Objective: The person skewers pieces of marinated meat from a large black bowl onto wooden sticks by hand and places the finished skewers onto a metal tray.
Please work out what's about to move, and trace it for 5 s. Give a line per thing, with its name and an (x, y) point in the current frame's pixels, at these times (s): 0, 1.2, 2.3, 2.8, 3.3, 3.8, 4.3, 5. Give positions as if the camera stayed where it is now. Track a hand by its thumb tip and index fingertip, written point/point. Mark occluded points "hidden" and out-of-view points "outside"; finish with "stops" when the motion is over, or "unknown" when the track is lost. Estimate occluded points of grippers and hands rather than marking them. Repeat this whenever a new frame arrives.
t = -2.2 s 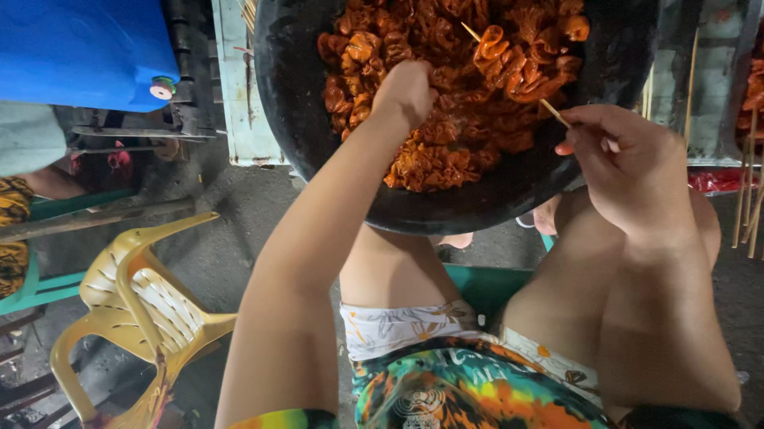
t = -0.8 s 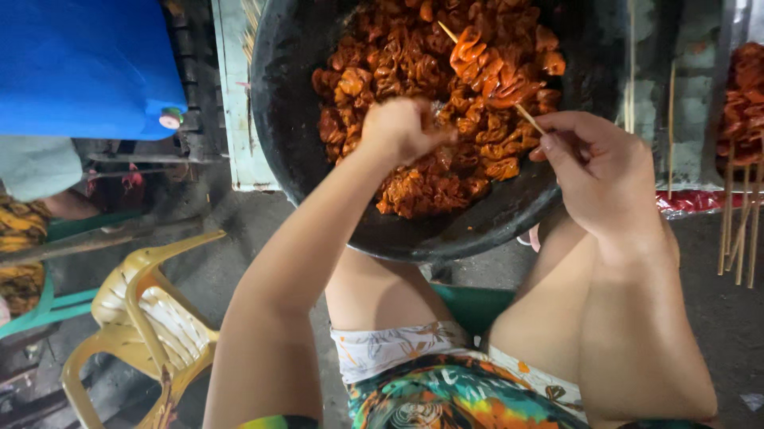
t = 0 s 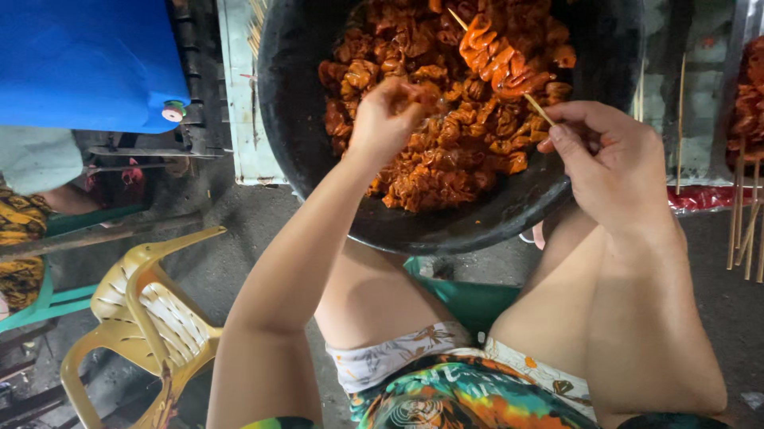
wooden skewer with marinated meat: (505, 72) (490, 119) (478, 138) (478, 135) (459, 132) (451, 117) (447, 117) (475, 90)
marinated meat piece: (423, 95) (406, 100) (410, 109) (417, 107) (409, 102) (416, 88) (408, 83) (424, 33)
left hand: (415, 107)/(417, 97) (386, 99)/(397, 81) (406, 114)/(398, 103) (407, 112)/(405, 103) (422, 125)/(412, 95) (441, 123)/(427, 88) (446, 121)/(444, 104) (462, 180)/(452, 146)
right hand: (555, 129)/(550, 113) (549, 159)/(542, 143) (530, 172)/(523, 158) (531, 174)/(524, 158) (518, 173)/(510, 156) (510, 167)/(503, 152) (497, 162)/(493, 149) (548, 181)/(545, 167)

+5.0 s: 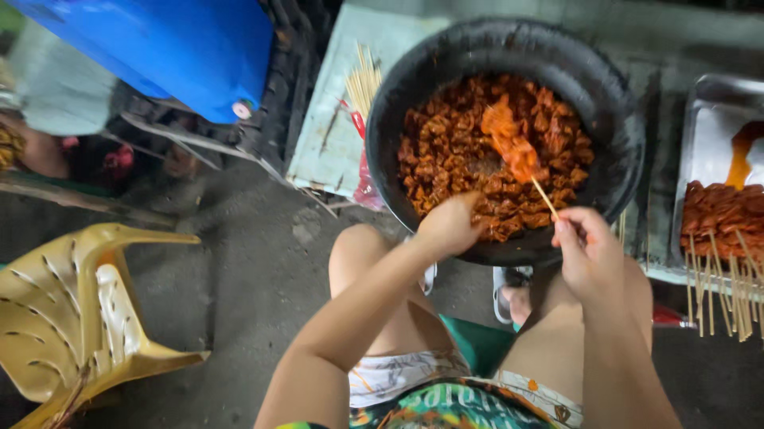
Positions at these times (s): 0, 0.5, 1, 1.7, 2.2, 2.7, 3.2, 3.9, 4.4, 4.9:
wooden skewer with marinated meat: (519, 157) (541, 186) (549, 194) outside outside hidden hidden hidden hidden hidden
wooden skewer: hidden (609, 221) (609, 221) (609, 221) (609, 221) (609, 221) (626, 222) (656, 224) (651, 176) (632, 111)
marinated meat piece: (498, 119) (525, 150) (538, 154) outside hidden hidden hidden hidden hidden hidden
left hand: (489, 220)/(483, 197) (476, 221)/(465, 216) (471, 220)/(459, 217) (470, 227)/(460, 215) (469, 225)/(460, 216) (471, 222)/(463, 215) (470, 221)/(463, 220) (472, 221)/(464, 218) (473, 228)/(466, 219) (449, 167)/(468, 139)
right hand: (555, 219)/(554, 211) (568, 252)/(566, 245) (568, 257)/(566, 253) outside outside (640, 239)/(641, 230) (588, 198)/(588, 204) (626, 251)/(628, 242) (607, 234)/(612, 228) (603, 163)/(603, 162)

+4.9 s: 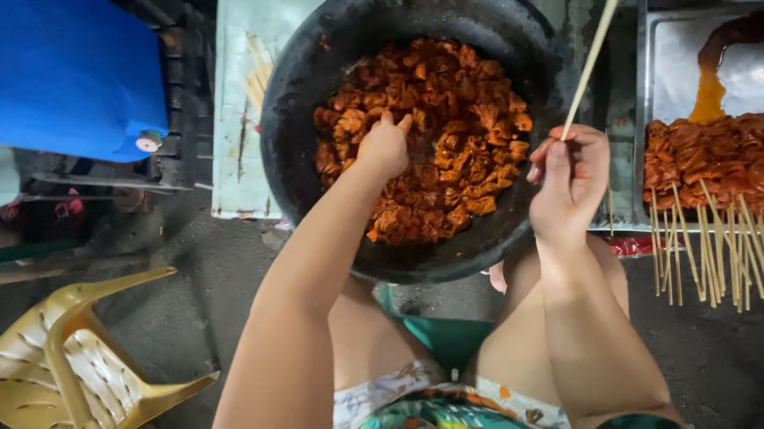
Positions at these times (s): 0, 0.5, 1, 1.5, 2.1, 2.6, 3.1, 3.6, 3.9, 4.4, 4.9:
wooden skewer: (590, 66) (575, 80) (559, 94) (542, 94) (466, 119) (434, 180) (432, 189) (428, 186) (419, 187) (414, 167) (409, 150)
marinated meat piece: hidden hidden hidden hidden (390, 144) (356, 146) (361, 154) (365, 152) (364, 149) (419, 177) (423, 161)
left hand: (393, 152)/(409, 112) (411, 213)/(425, 206) (380, 182)/(379, 176) (417, 158)/(436, 143) (382, 144)/(389, 132) (350, 149)/(349, 137) (364, 153)/(358, 142) (353, 150)/(355, 145) (350, 148)/(354, 144) (391, 166)/(399, 153) (427, 164)/(423, 146)
right hand: (559, 142)/(559, 140) (555, 141)/(556, 141) (539, 152)/(541, 150) (534, 149)/(534, 149) (501, 182)/(493, 155) (480, 212)/(464, 193) (474, 215)/(459, 198) (460, 209)/(449, 191) (449, 212)/(438, 195) (448, 210)/(444, 209) (448, 195)/(448, 195)

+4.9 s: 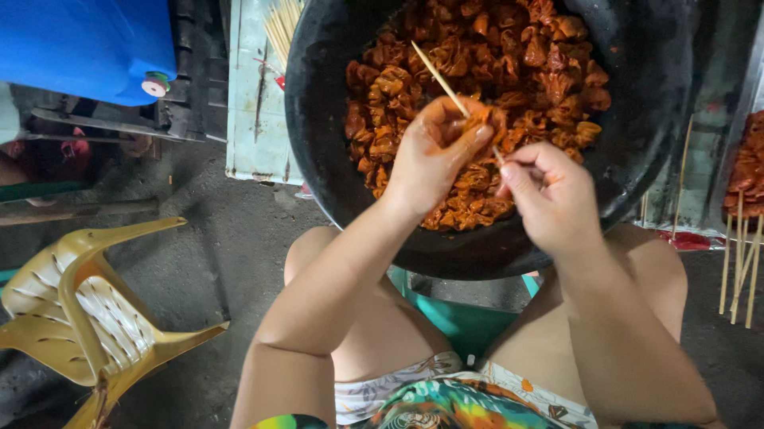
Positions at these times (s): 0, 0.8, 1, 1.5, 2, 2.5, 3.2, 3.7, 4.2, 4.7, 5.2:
wooden skewer: (463, 110) (543, 69) (526, 82) (518, 89) (497, 123) (556, 76) (531, 104) (568, 82) (567, 84) (564, 87) (556, 86)
marinated meat piece: (483, 125) (562, 93) (549, 103) (539, 107) (522, 133) (580, 96) (553, 120) (590, 101) (589, 104) (586, 105) (580, 105)
marinated meat piece: hidden (471, 90) (446, 99) (426, 98) (415, 84) hidden hidden hidden hidden hidden hidden
left hand: (488, 129)/(486, 106) (457, 95)/(460, 81) (432, 99)/(445, 85) (419, 93)/(424, 78) (406, 83)/(405, 60) (496, 116)/(509, 88) (446, 83)/(454, 72) (495, 112)/(512, 89) (471, 98)/(479, 85) (483, 119)/(492, 101) (471, 85)/(463, 85)
right hand: (506, 168)/(505, 168) (584, 142)/(583, 131) (571, 146)/(569, 134) (565, 146)/(560, 136) (560, 166)/(553, 149) (604, 142)/(602, 125) (588, 159)/(581, 142) (614, 145)/(611, 130) (611, 147)/(608, 132) (608, 149)/(604, 134) (608, 156)/(602, 139)

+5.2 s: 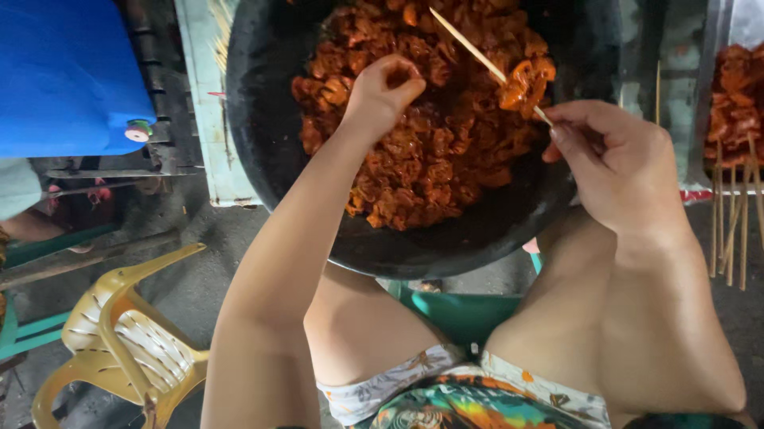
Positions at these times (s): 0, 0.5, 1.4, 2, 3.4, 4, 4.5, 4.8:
wooden skewer: (495, 72) (499, 78) (505, 72) (457, 135) (418, 131) (490, 61) (487, 65) (482, 66)
marinated meat piece: (523, 87) (524, 95) (531, 87) (483, 142) (449, 142) (519, 83) (514, 84) (510, 87)
marinated meat piece: hidden hidden (454, 87) (376, 110) (421, 134) (494, 67) (490, 68) (486, 71)
left hand: (423, 81)/(417, 82) (425, 106)/(428, 86) (452, 99)/(447, 86) (360, 112)/(362, 88) (443, 152)/(436, 122) (448, 142)/(464, 108) (399, 85)/(392, 74) (378, 117)/(374, 98)
right hand: (560, 134)/(552, 117) (557, 136)/(551, 123) (564, 132)/(558, 119) (522, 170)/(518, 152) (477, 173)/(469, 161) (549, 130)/(545, 116) (546, 126)/(542, 110) (543, 128)/(538, 114)

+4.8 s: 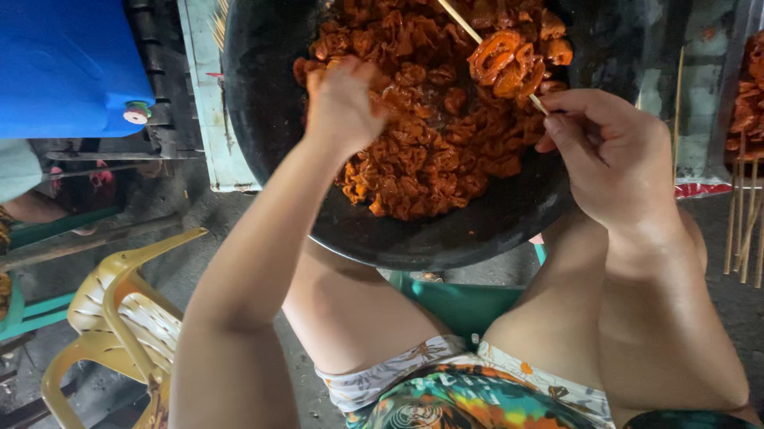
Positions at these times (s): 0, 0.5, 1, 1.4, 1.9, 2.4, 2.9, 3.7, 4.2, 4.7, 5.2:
wooden skewer: (491, 51) (503, 49) (469, 100) (467, 112) (465, 104) (481, 58) (505, 46) (501, 54) (506, 54) (502, 58) (498, 65)
marinated meat piece: (519, 74) (533, 69) (502, 112) (497, 124) (494, 119) (512, 82) (534, 71) (530, 78) (535, 75) (532, 76) (528, 81)
marinated meat piece: (494, 56) (506, 53) (475, 103) (472, 116) (469, 105) (489, 64) (510, 50) (507, 58) (512, 56) (508, 57) (502, 66)
marinated meat piece: hidden (451, 84) (386, 70) (400, 82) (407, 73) (466, 45) (487, 26) (486, 36) (490, 35) (484, 37) (478, 47)
left hand: (380, 106)/(377, 85) (448, 94)/(458, 85) (367, 63)/(380, 55) (394, 71)/(403, 61) (392, 66)/(400, 56) (429, 87)/(436, 76) (425, 59)/(431, 53) (425, 88)/(437, 67) (434, 75)/(438, 56) (470, 110)/(475, 112) (412, 77)/(416, 57)
right hand: (554, 118)/(549, 103) (561, 117)/(556, 103) (544, 144)/(537, 129) (539, 150)/(533, 134) (528, 147)/(523, 133) (552, 124)/(549, 109) (569, 116)/(563, 104) (566, 121)/(561, 109) (570, 120)/(565, 108) (565, 120)/(558, 104) (565, 127)/(558, 108)

